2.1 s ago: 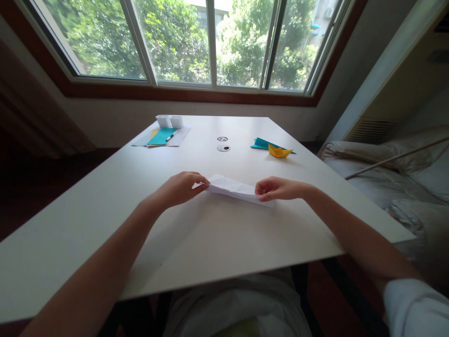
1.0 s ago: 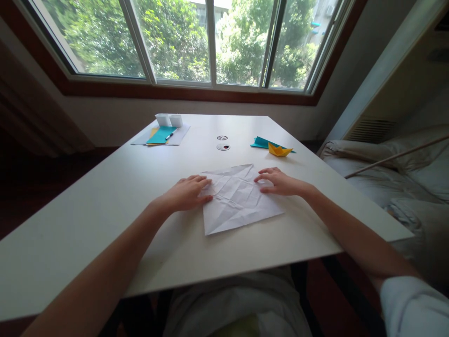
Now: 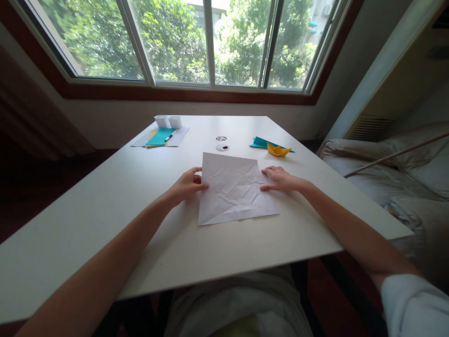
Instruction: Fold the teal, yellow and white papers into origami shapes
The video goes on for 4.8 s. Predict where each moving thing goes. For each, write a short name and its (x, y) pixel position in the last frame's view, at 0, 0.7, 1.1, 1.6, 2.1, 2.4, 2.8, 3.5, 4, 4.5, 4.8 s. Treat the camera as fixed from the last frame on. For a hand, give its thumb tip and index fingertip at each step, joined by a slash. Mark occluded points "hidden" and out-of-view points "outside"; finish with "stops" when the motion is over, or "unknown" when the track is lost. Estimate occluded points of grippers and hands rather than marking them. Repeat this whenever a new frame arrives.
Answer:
white square paper: (234, 190) (232, 185) (236, 195) (235, 203) (236, 203) (237, 204) (237, 204) (230, 198) (229, 191) (232, 191) (234, 192)
left hand: (212, 186)/(208, 172) (210, 185)/(209, 181) (205, 188)/(206, 187) (216, 194)/(223, 195) (238, 215)/(235, 191) (237, 219)/(234, 189) (221, 225)/(220, 189) (202, 214)/(200, 181) (205, 205)/(209, 186) (218, 204)/(222, 191) (223, 205)/(227, 194)
right hand: (260, 189)/(260, 174) (262, 184)/(260, 177) (263, 182)/(259, 183) (257, 190)/(254, 188) (241, 219)/(235, 190) (243, 221)/(237, 187) (258, 222)/(252, 186) (262, 223)/(245, 183) (262, 218)/(245, 187) (256, 211)/(246, 189) (255, 210)/(247, 191)

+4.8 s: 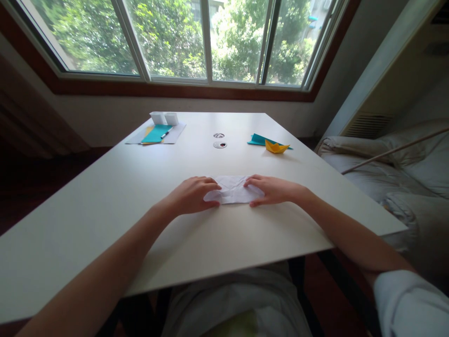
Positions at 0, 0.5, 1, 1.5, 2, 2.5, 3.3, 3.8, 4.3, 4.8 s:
white square paper: (231, 189) (234, 187) (232, 188) (228, 184) (231, 189) (231, 188) (233, 181) (233, 194) stops
left hand: (219, 203)/(223, 191) (223, 199)/(227, 199) (215, 187)/(219, 187) (200, 169)/(192, 143) (206, 186)/(207, 186) (199, 186)/(198, 176) (195, 181)/(194, 181) (187, 183)/(194, 184) (221, 192)/(224, 187) (233, 212)/(229, 186)
right hand: (252, 207)/(243, 188) (251, 209)/(244, 188) (249, 194)/(242, 184) (260, 163)/(259, 163) (261, 180)/(262, 171) (261, 185)/(261, 175) (267, 178)/(269, 177) (272, 176)/(266, 180) (260, 182)/(262, 181) (240, 217)/(233, 187)

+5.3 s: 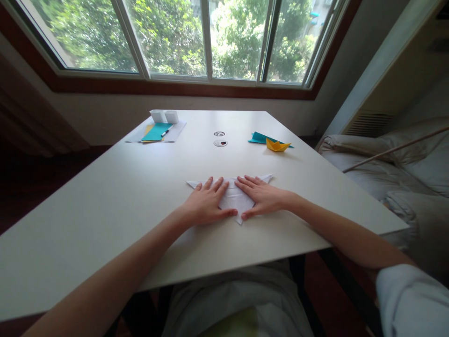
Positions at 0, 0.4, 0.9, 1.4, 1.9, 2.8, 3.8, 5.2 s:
white square paper: (234, 196) (234, 195) (237, 195) (233, 192) (236, 188) (231, 192) (233, 179) (240, 198)
right hand: (244, 219)/(234, 182) (248, 203)/(249, 176) (261, 199)/(263, 173) (259, 175)/(254, 176) (260, 179)/(254, 158) (258, 177)/(258, 167) (265, 177)/(267, 176) (253, 184)/(249, 180)

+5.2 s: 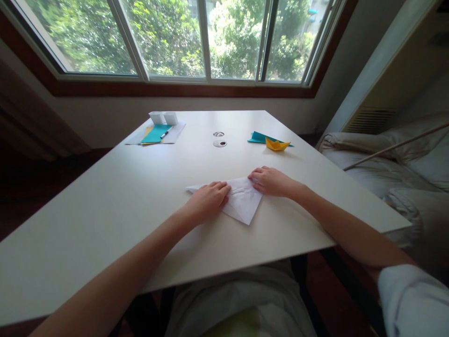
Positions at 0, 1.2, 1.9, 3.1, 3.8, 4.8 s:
white square paper: (240, 198) (239, 198) (232, 190) (231, 191) (233, 191) (230, 174)
left hand: (228, 197)/(232, 191) (228, 209)/(204, 195) (203, 193)/(202, 180) (202, 182)/(198, 179) (214, 181)/(210, 170) (205, 177)/(209, 166)
right hand: (253, 185)/(248, 180) (260, 206)/(259, 176) (262, 188)/(251, 176) (257, 184)/(250, 175) (255, 189)/(249, 180) (255, 167)/(250, 163)

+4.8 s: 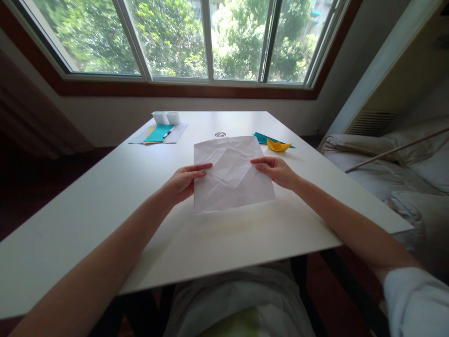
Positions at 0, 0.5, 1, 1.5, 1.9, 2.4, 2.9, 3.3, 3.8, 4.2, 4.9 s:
white square paper: (232, 173) (231, 178) (231, 181) (239, 208) (241, 215) (238, 174) (231, 175) (229, 176) (229, 175) (226, 174) (227, 172)
left hand: (207, 175)/(211, 165) (213, 177)/(214, 168) (212, 176)/(213, 168) (214, 185)/(219, 177) (218, 185)/(226, 175) (199, 157)/(204, 159) (210, 172)/(210, 162) (212, 171)/(210, 161) (214, 171)/(213, 161) (213, 167)/(211, 162) (218, 166)/(215, 160)
right hand: (257, 167)/(252, 162) (256, 171)/(250, 164) (255, 172)/(250, 164) (266, 156)/(257, 157) (259, 176)/(252, 172) (263, 158)/(262, 148) (257, 168)/(252, 159) (256, 168)/(252, 159) (255, 168)/(252, 162) (252, 169)/(253, 165) (249, 172)/(242, 164)

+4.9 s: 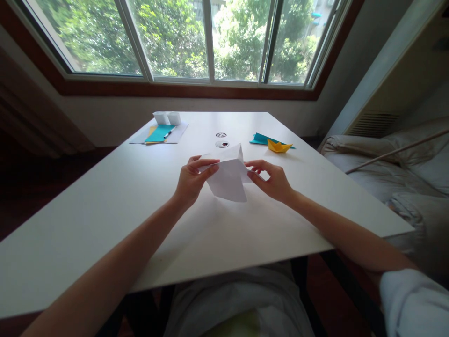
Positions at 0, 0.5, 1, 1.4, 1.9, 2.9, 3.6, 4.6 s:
white square paper: (228, 173) (235, 186) (243, 191) (232, 189) (235, 200) (239, 202) (231, 188) (236, 186)
left hand: (219, 168)/(217, 161) (230, 176)/(229, 175) (234, 186)/(231, 183) (227, 176)/(221, 178) (224, 195)/(231, 188) (225, 196)/(235, 188) (217, 189)/(222, 188) (228, 208)/(239, 206)
right hand: (250, 174)/(243, 166) (248, 183)/(242, 179) (249, 183)/(243, 179) (244, 179)/(239, 170) (246, 190)/(236, 185) (241, 191)/(240, 171) (242, 203)/(237, 197) (244, 191)/(239, 171)

